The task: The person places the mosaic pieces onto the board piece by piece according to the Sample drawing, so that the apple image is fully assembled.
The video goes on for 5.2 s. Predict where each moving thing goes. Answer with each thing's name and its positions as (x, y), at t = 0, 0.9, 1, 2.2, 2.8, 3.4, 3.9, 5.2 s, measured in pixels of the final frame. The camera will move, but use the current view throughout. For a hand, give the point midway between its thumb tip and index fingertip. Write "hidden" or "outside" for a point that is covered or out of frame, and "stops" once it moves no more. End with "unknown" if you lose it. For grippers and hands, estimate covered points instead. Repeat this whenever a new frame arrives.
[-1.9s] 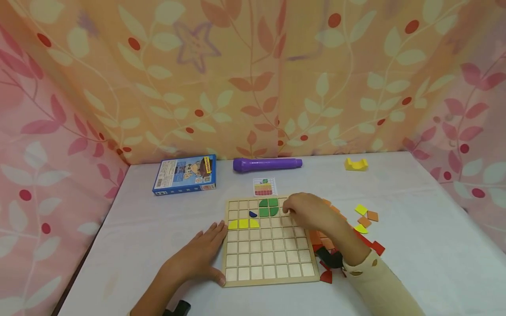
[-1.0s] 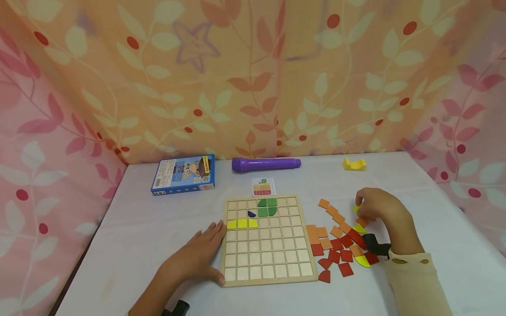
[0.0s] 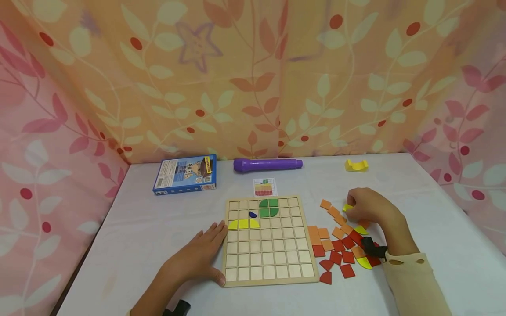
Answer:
yellow square tile: (347, 208) (279, 223) stops
yellow quarter-circle tile: (361, 230) (361, 230) (361, 230) (359, 229) (359, 228) (354, 219) (350, 216) (269, 222)
right hand: (349, 215) (281, 226) (277, 226) (359, 233) (360, 232) (352, 224) (349, 222) (270, 225)

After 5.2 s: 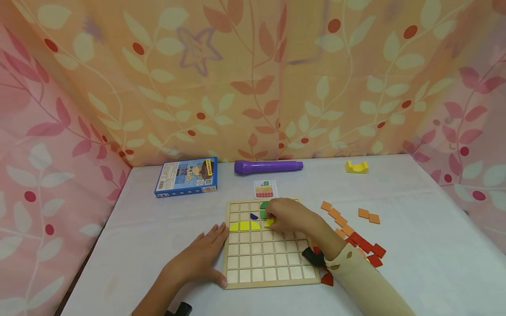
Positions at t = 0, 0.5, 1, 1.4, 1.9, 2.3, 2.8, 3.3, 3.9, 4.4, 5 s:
yellow quarter-circle tile: (366, 263) (366, 263) (366, 263) (366, 263) (364, 263) (365, 262) (366, 260) (366, 264) (357, 260) (324, 241) (288, 223)
right hand: (270, 226) (271, 229) (303, 235) (349, 251) (367, 270) (364, 268) (363, 269) (359, 270) (352, 266) (320, 247) (287, 228)

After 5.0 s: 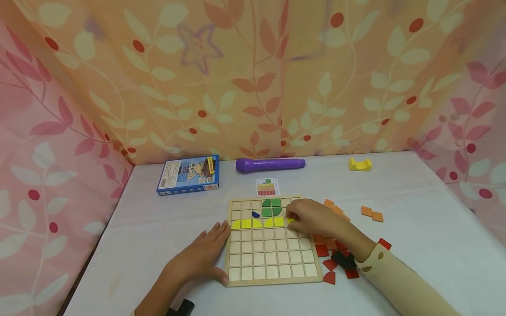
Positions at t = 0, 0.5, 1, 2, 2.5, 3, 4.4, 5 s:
orange square tile: (329, 204) (328, 204) (327, 204) (318, 206) (286, 213) (251, 226) (236, 235) (236, 235)
right hand: (289, 227) (297, 217) (329, 206) (318, 204) (288, 210) (252, 224) (270, 227) (350, 211)

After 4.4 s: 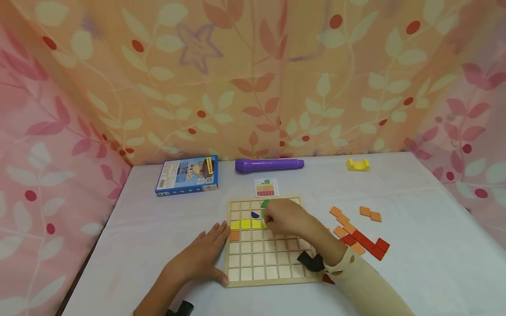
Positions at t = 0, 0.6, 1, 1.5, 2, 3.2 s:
orange square tile: (364, 212) (363, 210) (363, 210) (358, 211) (354, 212) (287, 211)
right hand: (270, 227) (348, 211) (367, 214) (362, 211) (356, 211) (289, 208)

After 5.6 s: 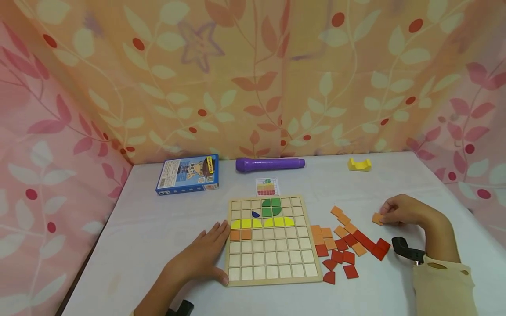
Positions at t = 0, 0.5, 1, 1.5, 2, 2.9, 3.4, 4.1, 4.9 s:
orange square tile: (378, 219) (355, 214) (325, 217) (283, 220) (258, 231) stops
orange square tile: (336, 212) (336, 212) (336, 212) (336, 212) (336, 212) (335, 211) (334, 211) (324, 210) (269, 231)
right hand: (382, 220) (358, 215) (327, 216) (286, 219) (258, 229) (329, 211) (339, 215) (326, 209) (270, 229)

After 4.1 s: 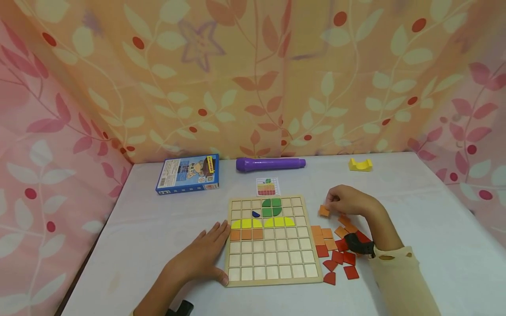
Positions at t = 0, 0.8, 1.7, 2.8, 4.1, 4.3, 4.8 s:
orange square tile: (325, 211) (269, 231) stops
orange square tile: (344, 220) (344, 220) (344, 220) (343, 222) (290, 227) (282, 231) (280, 233)
right hand: (327, 210) (271, 229) (291, 226) (344, 222) (290, 225) (281, 229) (289, 228)

